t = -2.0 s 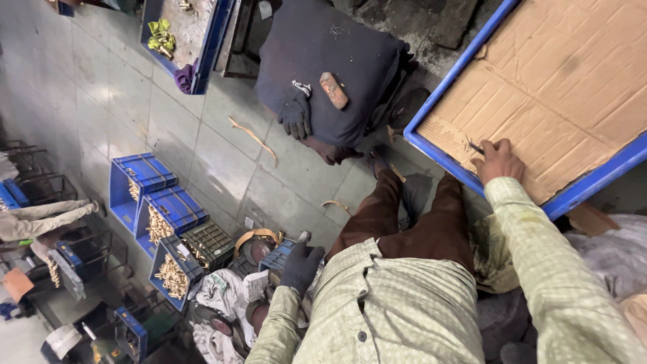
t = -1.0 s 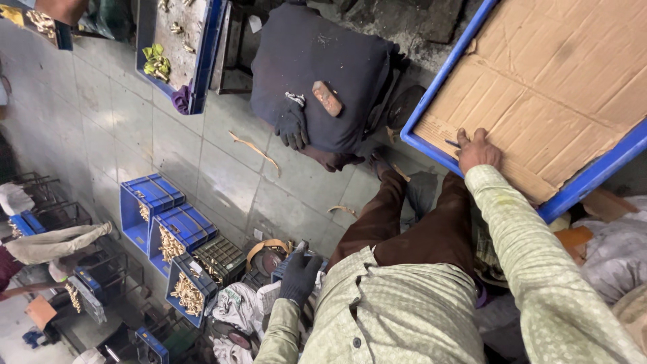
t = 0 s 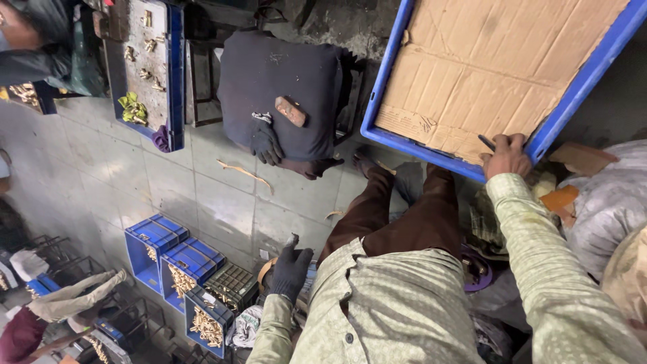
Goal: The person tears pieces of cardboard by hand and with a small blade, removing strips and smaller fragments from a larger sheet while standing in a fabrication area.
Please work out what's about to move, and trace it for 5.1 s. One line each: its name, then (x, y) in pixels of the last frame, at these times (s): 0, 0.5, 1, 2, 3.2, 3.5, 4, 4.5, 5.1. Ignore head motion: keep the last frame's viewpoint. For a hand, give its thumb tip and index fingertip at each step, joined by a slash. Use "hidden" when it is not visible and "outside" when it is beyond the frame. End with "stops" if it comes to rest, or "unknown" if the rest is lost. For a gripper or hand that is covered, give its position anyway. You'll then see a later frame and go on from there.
small dark blade: (487, 143) (478, 158) (486, 134) (428, 162) (440, 138) (387, 154) (340, 173) (350, 152) (329, 170)
brown cardboard strip: (440, 135) (430, 138) (433, 131) (372, 207) (302, 243) (246, 302) (217, 305) (211, 309) (232, 277)
left hand: (310, 251)/(297, 237) (310, 253)/(295, 238) (310, 252)/(296, 238) (397, 197)/(390, 165) (265, 212)/(255, 186) (291, 214)/(271, 190) (306, 217)/(279, 213) (299, 223)/(270, 212) (310, 206)/(290, 204)
right hand: (482, 157)/(495, 141) (486, 169)/(486, 153) (483, 144)/(488, 136) (443, 158)/(443, 144) (442, 177)/(429, 162) (401, 188)/(398, 174) (357, 200)/(362, 186) (369, 187)/(377, 180) (342, 191)/(352, 188)

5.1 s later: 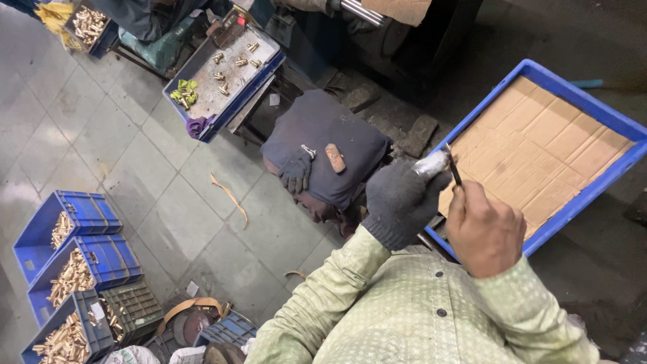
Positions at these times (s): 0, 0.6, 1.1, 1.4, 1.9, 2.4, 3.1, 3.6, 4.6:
small dark blade: (454, 168) (441, 170) (437, 174) (433, 182) (430, 186) (429, 187) (423, 189) (436, 213) (488, 162)
brown cardboard strip: (451, 162) (431, 194) (422, 203) (422, 200) (418, 199) (418, 193) (410, 209) (419, 221) (404, 187)
left hand: (449, 176)/(440, 166) (439, 166)/(431, 157) (429, 158)/(421, 145) (426, 154)/(418, 141) (424, 151)/(413, 139) (412, 145)/(401, 134) (418, 166)/(406, 162) (424, 176)/(413, 172) (380, 130)/(377, 118)
right hand: (457, 185)/(461, 189) (445, 187)/(452, 196) (440, 185)/(446, 190) (438, 199)/(446, 206) (437, 204)/(442, 207) (435, 207)/(442, 210) (427, 204)/(434, 207) (442, 227)/(448, 231) (477, 183)/(474, 180)

